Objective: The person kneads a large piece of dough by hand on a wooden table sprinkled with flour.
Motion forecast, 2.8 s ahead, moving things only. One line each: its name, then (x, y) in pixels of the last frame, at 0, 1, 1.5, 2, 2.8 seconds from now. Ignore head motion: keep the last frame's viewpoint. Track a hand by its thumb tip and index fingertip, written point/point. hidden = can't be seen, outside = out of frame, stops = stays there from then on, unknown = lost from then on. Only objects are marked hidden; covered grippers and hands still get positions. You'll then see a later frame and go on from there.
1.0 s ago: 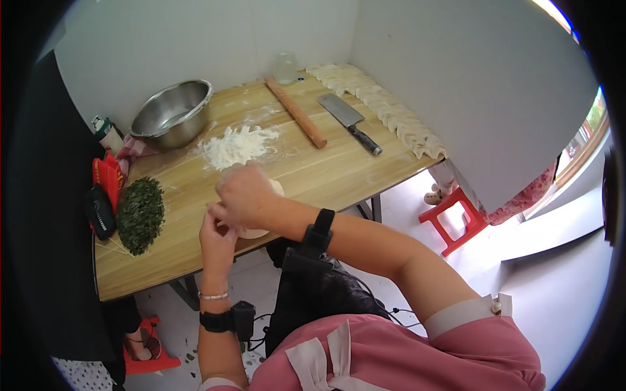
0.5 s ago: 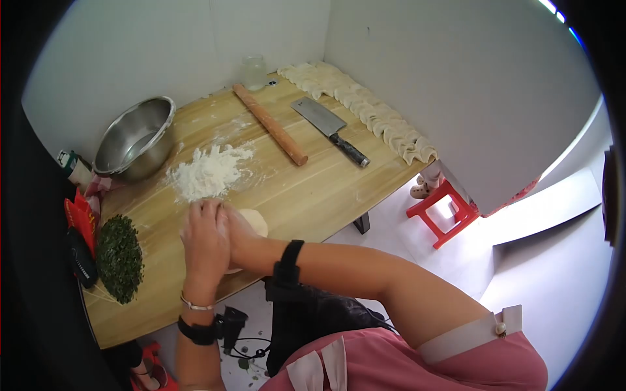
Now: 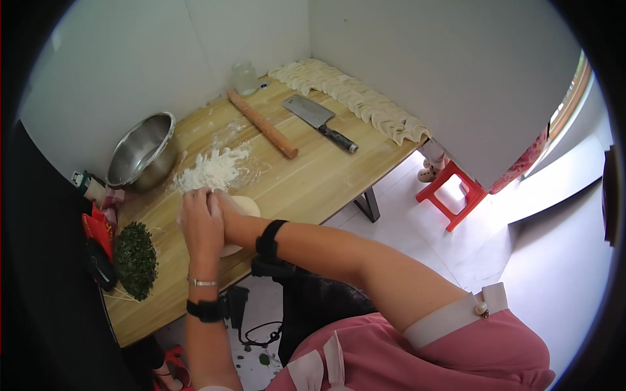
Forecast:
small dough dumpling: hidden (212, 191) (204, 217) (213, 206) (221, 208)
left hand: (212, 198)/(209, 193) (209, 187)/(211, 185) (214, 227)/(202, 210) (215, 211)/(213, 200) (218, 200)/(216, 210)
right hand: (203, 228)/(198, 215) (201, 218)/(201, 209) (202, 254)/(202, 247) (214, 238)/(213, 229) (232, 241)/(239, 233)

